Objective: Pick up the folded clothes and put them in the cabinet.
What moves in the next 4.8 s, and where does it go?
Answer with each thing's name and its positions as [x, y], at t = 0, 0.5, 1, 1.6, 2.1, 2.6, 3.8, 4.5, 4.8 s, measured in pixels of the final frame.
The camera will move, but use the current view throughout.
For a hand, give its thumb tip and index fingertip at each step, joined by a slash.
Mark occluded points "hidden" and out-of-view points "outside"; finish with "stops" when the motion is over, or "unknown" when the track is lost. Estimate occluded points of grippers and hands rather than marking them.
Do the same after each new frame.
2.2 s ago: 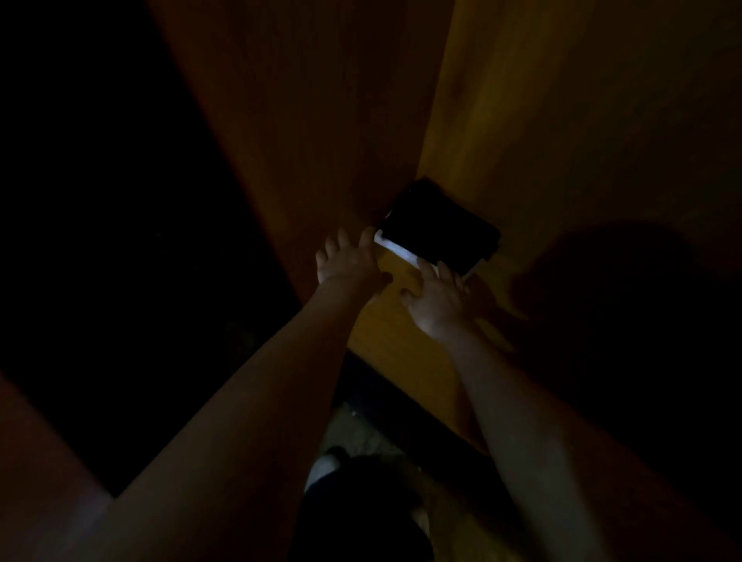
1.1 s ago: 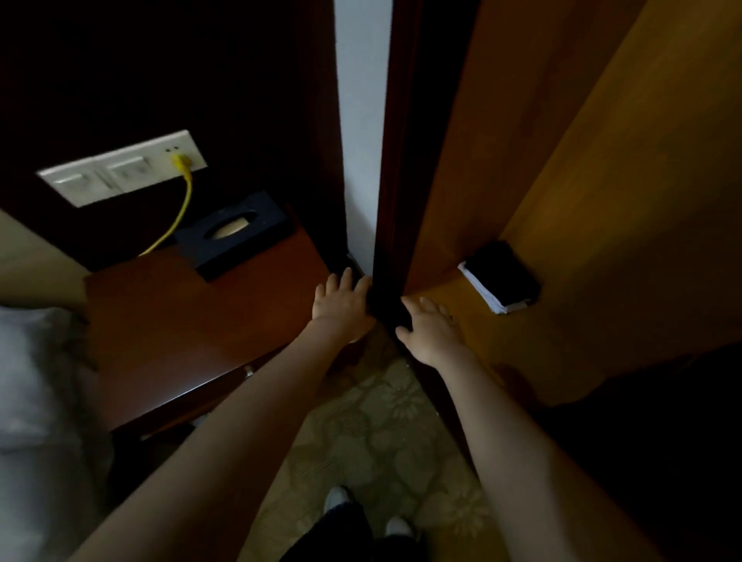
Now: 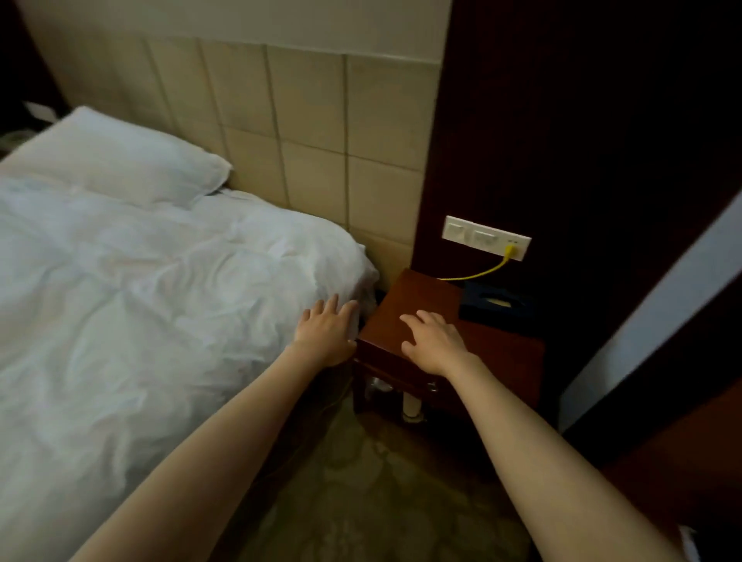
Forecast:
left hand: [356, 338]/[354, 294] [133, 450]/[127, 389] outside outside outside outside outside outside outside
right hand: [403, 338]/[402, 309] [186, 431]/[194, 390] outside outside outside outside outside outside outside

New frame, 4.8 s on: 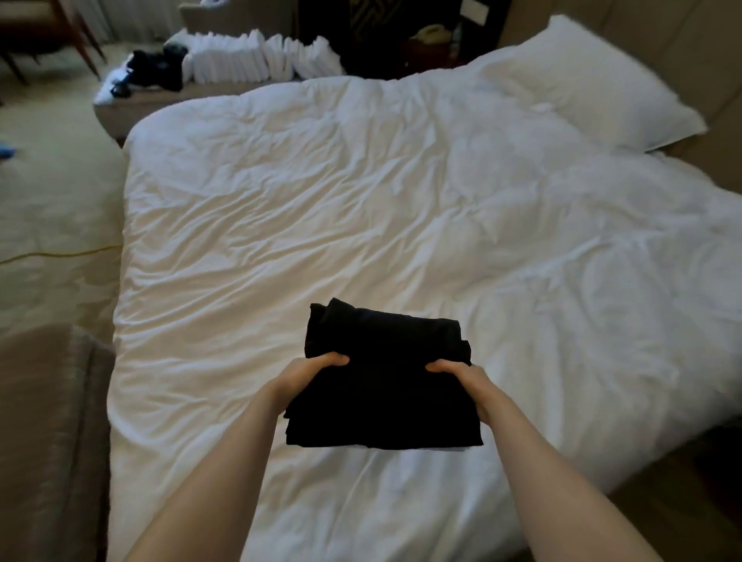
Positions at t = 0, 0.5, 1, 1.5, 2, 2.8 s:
stack of folded black and white clothes: [385, 378] [583, 479] outside outside outside outside
left hand: [349, 357]/[342, 370] [549, 438]/[516, 435] outside outside outside outside
right hand: [426, 367]/[431, 369] [650, 486]/[646, 484] outside outside outside outside

